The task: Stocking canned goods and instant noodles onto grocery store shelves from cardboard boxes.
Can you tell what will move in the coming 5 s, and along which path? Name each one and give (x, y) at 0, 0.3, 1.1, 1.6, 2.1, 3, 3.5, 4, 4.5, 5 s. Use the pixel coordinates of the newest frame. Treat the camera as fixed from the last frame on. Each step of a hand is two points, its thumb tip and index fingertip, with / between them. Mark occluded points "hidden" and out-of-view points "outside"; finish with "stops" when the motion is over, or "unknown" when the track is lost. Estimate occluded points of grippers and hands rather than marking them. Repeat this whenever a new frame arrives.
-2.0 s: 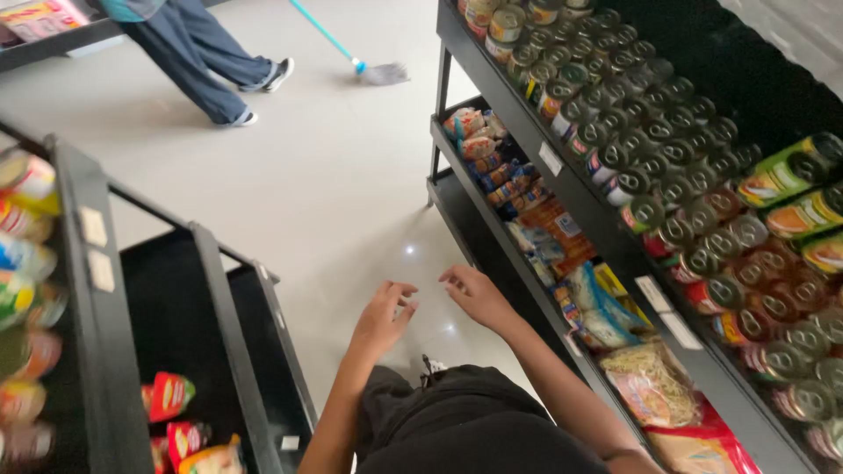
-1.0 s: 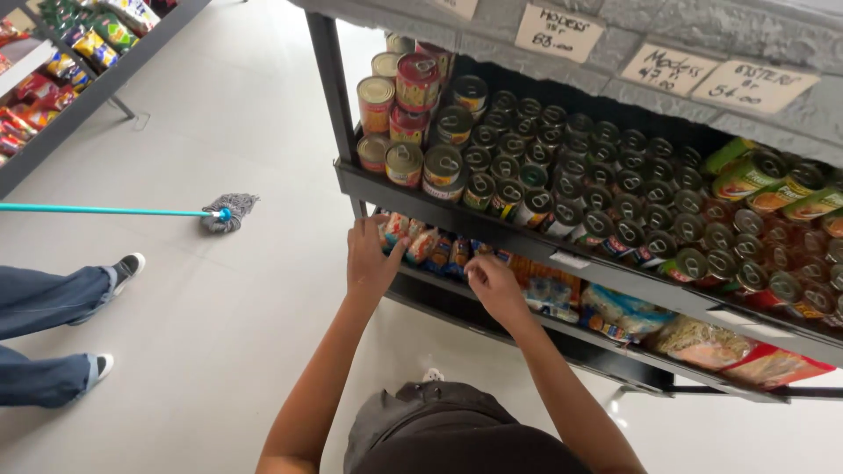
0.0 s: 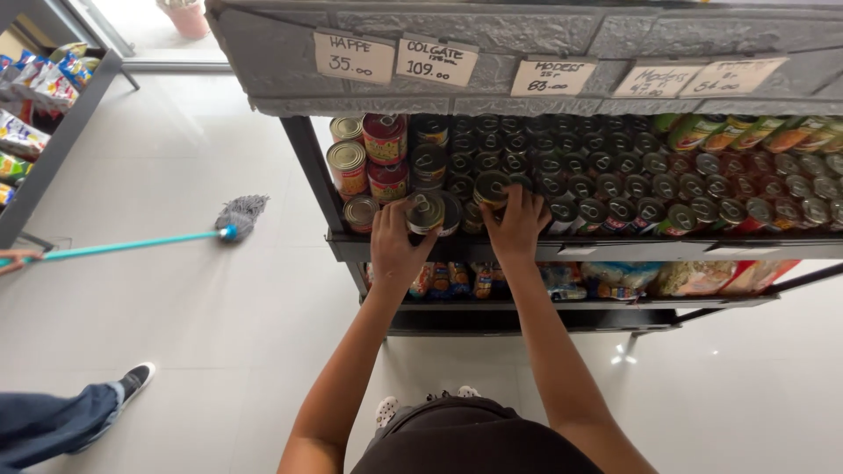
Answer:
short pull-tab can with pale label: (424, 212) (439, 209) (439, 210) (407, 216) (398, 217) (437, 207) (453, 190) (458, 186) (464, 196) (463, 180)
short dark can with yellow label: (493, 191) (496, 184) (479, 182) (472, 149) (471, 143) (478, 163) (467, 167) (467, 173) (466, 185) (462, 149)
left hand: (436, 227)/(410, 202) (453, 222)/(426, 206) (452, 224)/(441, 202) (419, 227)/(409, 211) (406, 231)/(397, 218) (446, 222)/(438, 208) (457, 198)/(451, 180) (468, 213)/(462, 187) (468, 219)/(463, 191) (473, 207)/(465, 184)
right hand: (482, 207)/(506, 191) (489, 210)/(494, 205) (477, 196)/(489, 176) (455, 192)/(459, 178) (418, 180)/(450, 145) (459, 178)/(499, 146) (474, 178)/(479, 166) (475, 194)/(476, 185) (475, 205)/(477, 190) (466, 158)/(468, 136)

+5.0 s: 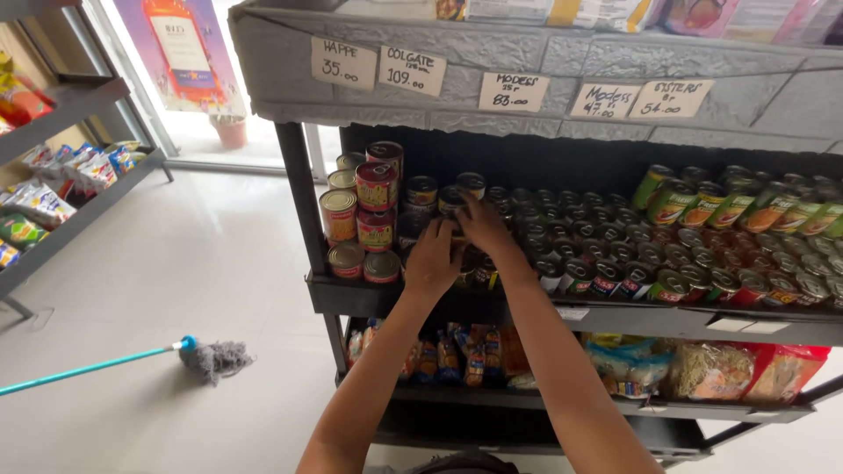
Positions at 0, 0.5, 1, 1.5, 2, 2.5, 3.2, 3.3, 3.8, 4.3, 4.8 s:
short pull-tab can with pale label: (453, 234) (457, 217) hidden hidden hidden hidden hidden hidden hidden hidden hidden
short dark can with yellow label: (452, 200) (455, 195) (466, 192) (453, 219) (453, 219) (453, 219) (453, 219) hidden hidden hidden hidden
left hand: (460, 248)/(453, 223) (463, 237)/(452, 208) (464, 235)/(448, 201) (458, 244)/(429, 202) (376, 453)/(353, 434) outside outside outside outside unknown
right hand: (456, 209)/(459, 192) (460, 179)/(479, 174) (455, 209)/(457, 203) (453, 240)/(459, 210) (380, 445)/(367, 417) outside outside outside outside outside unknown

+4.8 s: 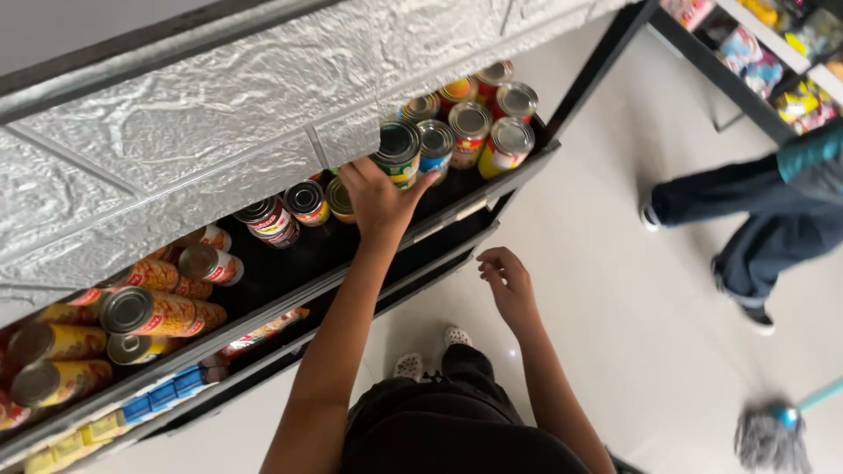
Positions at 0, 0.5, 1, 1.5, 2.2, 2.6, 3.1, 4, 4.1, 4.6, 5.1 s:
wide green-label can: (395, 151) (354, 211) (291, 272) (257, 290) (236, 333) (225, 346) (264, 279) (281, 253) (271, 256) (248, 272) (249, 267)
green and yellow label can: (404, 178) (404, 178) (386, 178) (387, 193) (284, 267) (280, 267) (284, 290) hidden hidden hidden hidden
slim dark red and white can: (262, 215) (262, 215) (262, 215) (262, 215) (262, 215) (262, 215) (241, 230) (231, 226) stops
left hand: (432, 169)/(354, 137) (384, 223)/(326, 197) (321, 270)/(249, 274) (273, 295)/(216, 297) (253, 343)/(170, 363) (236, 355)/(154, 380) (279, 303)/(199, 293) (273, 291)/(239, 279) (268, 287)/(231, 283) (272, 301)/(228, 289) (277, 292)/(197, 294)
right hand: (488, 264)/(480, 260) (466, 197)/(455, 185) (399, 184)/(395, 178) (399, 183)/(401, 181) (275, 278)/(266, 270) (266, 297)/(265, 286) (254, 254)/(237, 214) (278, 255)/(287, 237) (271, 262)/(285, 246) (281, 249)/(264, 222) (269, 232)/(245, 207)

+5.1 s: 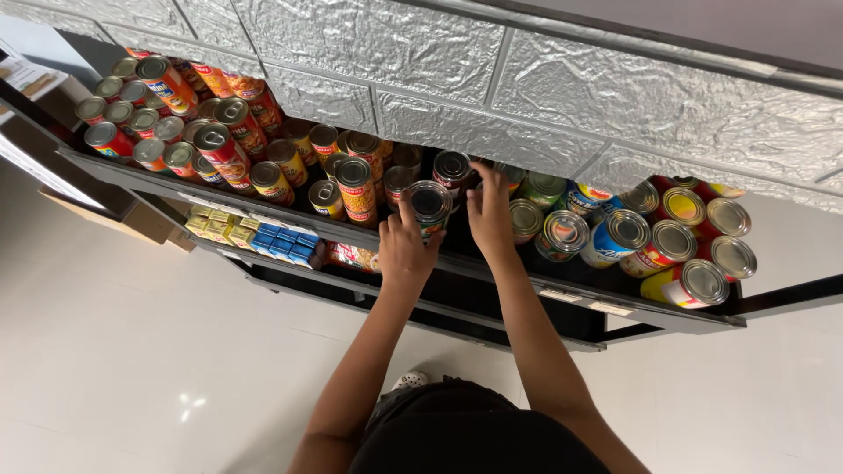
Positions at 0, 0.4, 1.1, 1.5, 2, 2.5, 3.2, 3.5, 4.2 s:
wide green-label can: (427, 205) (434, 210) (448, 214) (440, 211) (436, 212) (432, 214) (433, 217) (436, 204) (438, 211)
slim dark red and white can: (450, 170) (442, 167) (436, 168) (436, 168) (419, 163) (457, 168) (443, 166) stops
left hand: (440, 233)/(401, 191) (446, 239)/(411, 196) (456, 247)/(427, 195) (420, 278)/(395, 242) (380, 266)/(371, 243) (429, 237)/(417, 197) (443, 235)/(422, 194) (418, 258)/(406, 217) (427, 137)/(465, 85)
right hand: (469, 192)/(472, 164) (464, 193)/(465, 165) (461, 200)/(462, 183) (451, 230)/(446, 216) (406, 183)/(431, 147) (438, 168)/(480, 135) (420, 172)/(468, 146) (422, 214)/(435, 192) (501, 136)/(533, 69)

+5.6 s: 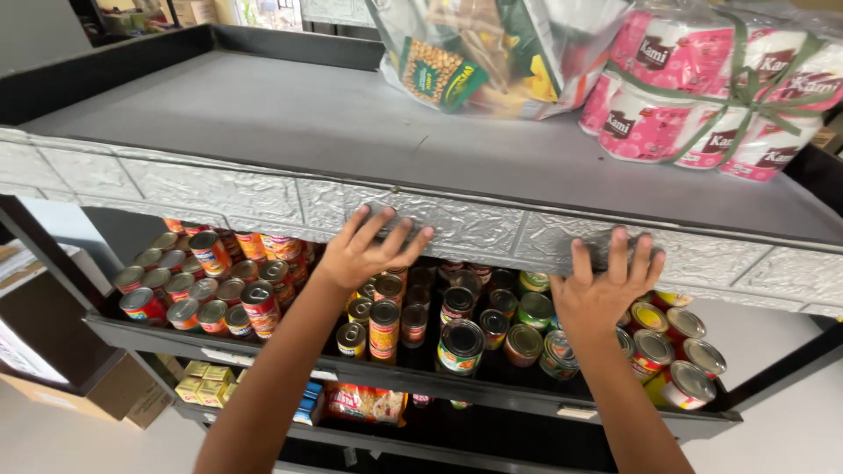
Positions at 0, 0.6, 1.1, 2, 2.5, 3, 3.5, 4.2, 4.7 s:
left hand: (404, 232)/(429, 227) (375, 343)/(376, 332) outside outside outside outside unknown
right hand: (551, 258)/(575, 241) (386, 370)/(400, 339) (200, 448)/(192, 411) outside outside outside outside unknown

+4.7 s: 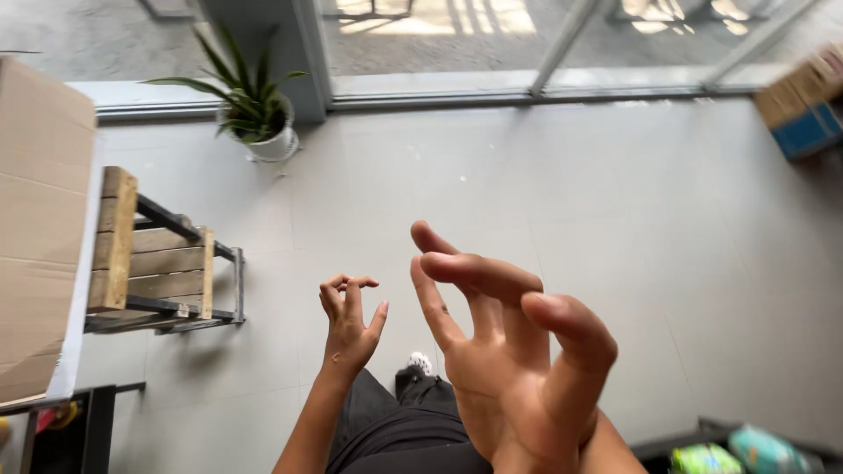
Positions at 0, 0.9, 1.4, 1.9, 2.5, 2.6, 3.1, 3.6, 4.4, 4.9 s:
left hand: (387, 306)/(373, 283) (208, 75)/(181, 57) (299, 96)/(282, 98) (482, 93)/(470, 97) (604, 66)/(596, 71) (612, 65)/(605, 69) (620, 50)/(613, 51) (552, 57)/(543, 61) outside (151, 30)/(140, 34)
right hand: outside/(539, 280) (269, 48)/(269, 50) (297, 40)/(296, 45) (462, 64)/(461, 69) (582, 44)/(579, 49) (591, 37)/(589, 43) (604, 17)/(603, 24) (538, 26)/(537, 33) outside outside/(129, 2)

